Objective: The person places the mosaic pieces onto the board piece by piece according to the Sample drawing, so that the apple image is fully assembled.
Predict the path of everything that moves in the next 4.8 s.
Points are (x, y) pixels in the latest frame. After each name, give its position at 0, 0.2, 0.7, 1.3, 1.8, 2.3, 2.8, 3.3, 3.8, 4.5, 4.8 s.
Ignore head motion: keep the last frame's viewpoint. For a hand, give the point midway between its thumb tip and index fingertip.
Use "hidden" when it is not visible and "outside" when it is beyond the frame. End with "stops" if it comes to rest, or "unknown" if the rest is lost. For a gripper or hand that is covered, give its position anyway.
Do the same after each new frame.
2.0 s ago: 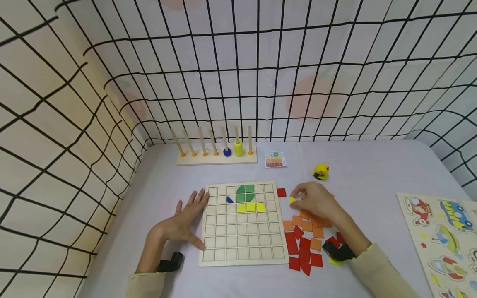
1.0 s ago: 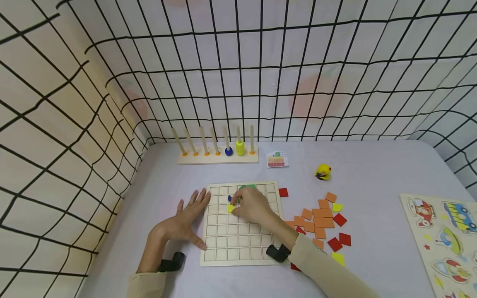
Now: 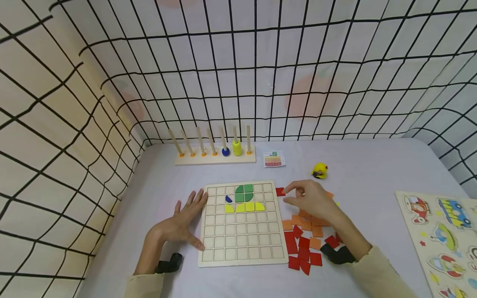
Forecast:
yellow square tile: (332, 261) (332, 261) (332, 261) (332, 261) (331, 251) (326, 238) (239, 211) (223, 207) stops
right hand: (286, 197) (307, 199) (336, 204) (334, 242) (334, 252) (326, 238) (245, 213) (228, 208) (225, 209) (331, 204) (336, 205)

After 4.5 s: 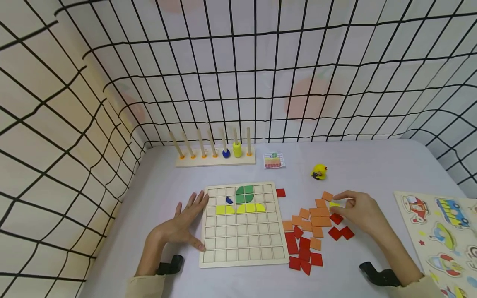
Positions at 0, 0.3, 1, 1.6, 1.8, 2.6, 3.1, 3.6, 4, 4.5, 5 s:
yellow quarter-circle tile: (334, 205) (334, 205) (332, 208) (334, 209) (333, 213) (335, 211) (338, 210) (252, 206) (211, 209) stops
right hand: (331, 205) (335, 206) (335, 208) (342, 211) (340, 214) (333, 212) (338, 210) (256, 208) (216, 209) stops

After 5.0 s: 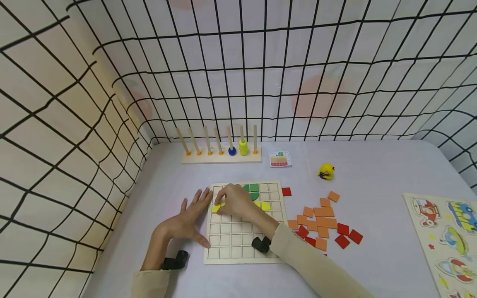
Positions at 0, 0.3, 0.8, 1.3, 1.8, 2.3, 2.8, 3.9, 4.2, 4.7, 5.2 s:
orange square tile: (308, 212) (308, 212) (308, 211) (303, 204) (271, 215) (268, 215) stops
orange square tile: (334, 197) (334, 197) (334, 197) (334, 197) (334, 197) (334, 197) hidden (316, 197) (272, 212) (260, 218) (257, 217)
right hand: (220, 209) (235, 202) (307, 209) (307, 205) (276, 215) (271, 215) (297, 202) (319, 199) (277, 212) (264, 218) (261, 217)

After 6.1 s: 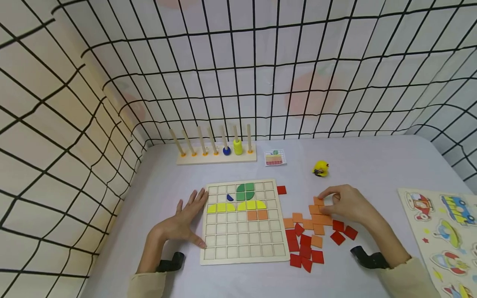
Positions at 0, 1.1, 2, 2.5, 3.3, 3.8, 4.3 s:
orange square tile: (314, 209) (296, 202) (243, 216) stops
orange square tile: (318, 201) (318, 201) (318, 201) (318, 201) (318, 201) (307, 200) (270, 207)
right hand: (319, 205) (297, 204) (249, 216) (246, 218) (313, 202) (312, 202) (273, 207)

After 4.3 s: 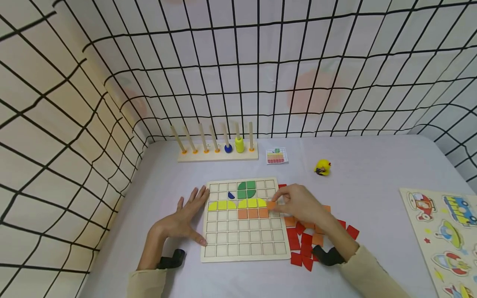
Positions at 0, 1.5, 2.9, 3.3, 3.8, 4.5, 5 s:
orange square tile: (271, 205) (232, 215) stops
orange square tile: hidden (298, 215) (267, 204) (228, 214) (223, 216) stops
right hand: (274, 206) (294, 213) (271, 205) (234, 216) (229, 217) stops

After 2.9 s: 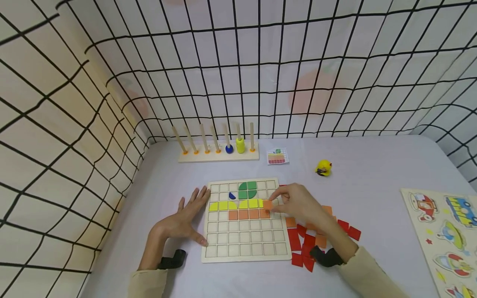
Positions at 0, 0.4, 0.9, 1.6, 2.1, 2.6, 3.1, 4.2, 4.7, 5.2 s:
orange square tile: (268, 204) (229, 214) (224, 217) stops
orange square tile: (327, 209) (327, 209) (327, 209) (327, 209) (327, 209) (327, 209) (327, 210) (315, 202) (224, 215) (215, 215)
right hand: (272, 206) (234, 216) (230, 217) (228, 217) (227, 216) (237, 211) (321, 208) (316, 204) (234, 216) (221, 217)

